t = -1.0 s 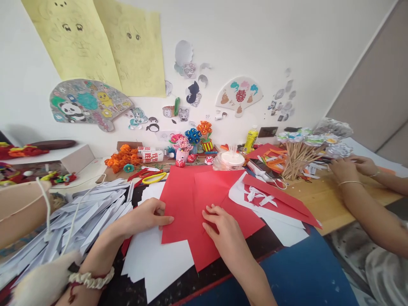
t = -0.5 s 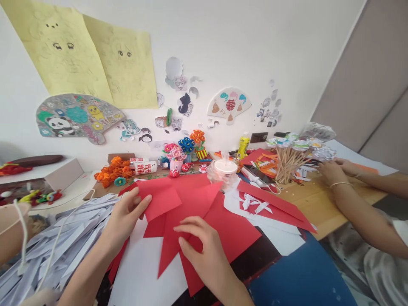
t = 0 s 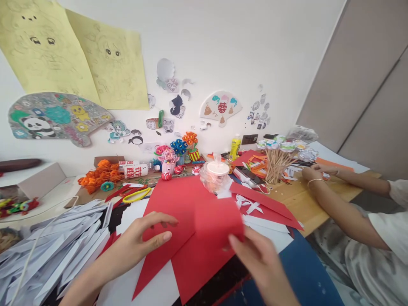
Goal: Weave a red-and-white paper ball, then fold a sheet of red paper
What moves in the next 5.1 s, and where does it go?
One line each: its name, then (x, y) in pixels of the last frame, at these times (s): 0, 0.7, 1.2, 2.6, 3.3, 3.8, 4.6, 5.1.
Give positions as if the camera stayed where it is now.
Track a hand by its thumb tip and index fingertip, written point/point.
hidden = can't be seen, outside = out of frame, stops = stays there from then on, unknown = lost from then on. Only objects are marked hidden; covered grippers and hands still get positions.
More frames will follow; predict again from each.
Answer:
small red paper piece: (219, 223) (264, 201) (264, 209) (263, 213) stops
large creased red paper sheet: (171, 219) (179, 216) (178, 219) (199, 270) (193, 266) (184, 215) (162, 190) (172, 221)
left hand: (170, 233)/(174, 227) (169, 237)/(175, 222) (169, 238)/(175, 224) (175, 235)/(173, 201) (185, 249)/(180, 245) (169, 199)/(164, 203) (126, 180)/(122, 179) (118, 220)/(130, 217)
right hand: (232, 239)/(224, 230) (284, 207)/(279, 197) (266, 216)/(269, 204) (190, 221)/(190, 224) (194, 192)/(193, 200) (194, 182)/(178, 189) (189, 172)/(191, 163) (221, 208)/(200, 210)

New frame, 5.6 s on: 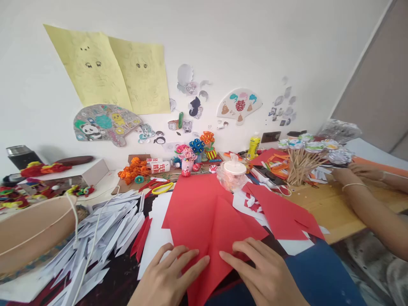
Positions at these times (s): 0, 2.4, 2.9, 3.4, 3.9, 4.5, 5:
large creased red paper sheet: (212, 238) (204, 226) (210, 224) (210, 227) (207, 226) (193, 214) (198, 214)
right hand: (246, 261)/(222, 256) (229, 217)/(241, 223) (235, 217)/(233, 204) (231, 224)/(217, 220) (230, 224)/(215, 220) (206, 189)/(218, 195) (209, 193)/(217, 202)

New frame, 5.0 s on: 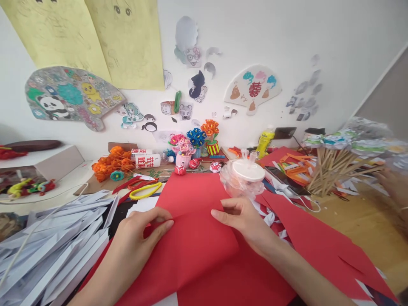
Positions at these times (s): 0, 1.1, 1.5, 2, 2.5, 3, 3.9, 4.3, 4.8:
large creased red paper sheet: (191, 248) (193, 248) (189, 243) (189, 232) (190, 233) (188, 234) (186, 234) stops
left hand: (173, 221)/(170, 227) (173, 223)/(169, 225) (165, 224)/(159, 221) (154, 209)/(152, 215) (152, 209)/(150, 211) (149, 209)/(147, 210) (150, 206)/(146, 208) (155, 210)/(150, 215) (155, 210)/(154, 215)
right hand: (211, 213)/(223, 225) (216, 212)/(210, 217) (218, 206)/(215, 212) (227, 199)/(222, 201) (226, 199)/(223, 201) (223, 201)/(221, 201) (225, 198)/(222, 209) (222, 200)/(221, 209) (219, 204)/(216, 211)

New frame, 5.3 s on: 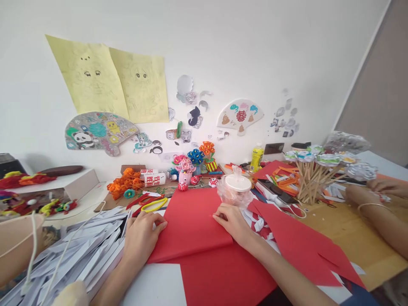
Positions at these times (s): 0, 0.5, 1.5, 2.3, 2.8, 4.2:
left hand: (164, 222)/(165, 226) (163, 222)/(172, 218) (174, 226)/(175, 231) (190, 222)/(181, 230) (191, 237)/(181, 236) (180, 261)/(182, 231)
right hand: (214, 215)/(217, 224) (216, 216)/(204, 212) (211, 223)/(205, 224) (195, 226)/(199, 223) (197, 226)/(200, 225) (200, 226)/(201, 228)

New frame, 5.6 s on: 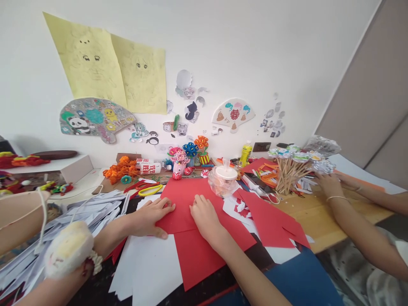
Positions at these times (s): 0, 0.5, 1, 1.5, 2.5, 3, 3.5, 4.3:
left hand: (168, 238)/(177, 210) (156, 240)/(176, 209) (154, 235)/(173, 210) (150, 238)/(181, 213) (152, 235)/(181, 215) (152, 235)/(182, 214) (175, 232)/(180, 214) (174, 232)/(179, 213)
right hand: (193, 206)/(193, 211) (193, 206)/(193, 212) (192, 206)/(192, 211) (193, 210)/(191, 215) (180, 232)/(191, 211) (181, 236)/(188, 211) (183, 236)/(188, 212) (200, 233)/(194, 203)

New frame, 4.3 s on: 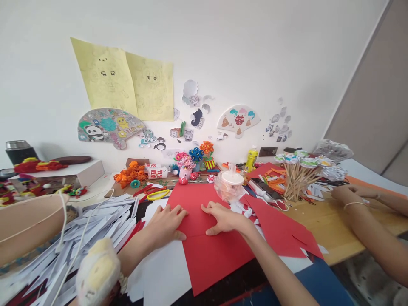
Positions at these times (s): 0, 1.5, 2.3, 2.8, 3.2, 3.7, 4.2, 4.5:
large creased red paper sheet: (193, 224) (196, 221) (195, 215) (194, 202) (191, 200) stops
left hand: (182, 235)/(187, 217) (200, 233)/(196, 228) (188, 213)/(189, 222) (184, 209)/(183, 219) (174, 203)/(171, 215) (158, 197)/(155, 208) (177, 201)/(183, 202) (179, 206)/(187, 209)
right hand: (207, 237)/(201, 208) (196, 206)/(187, 204) (198, 206)/(194, 214) (201, 202)/(198, 210) (209, 195)/(207, 204) (210, 194)/(209, 204) (207, 198)/(203, 202) (196, 203)/(192, 202)

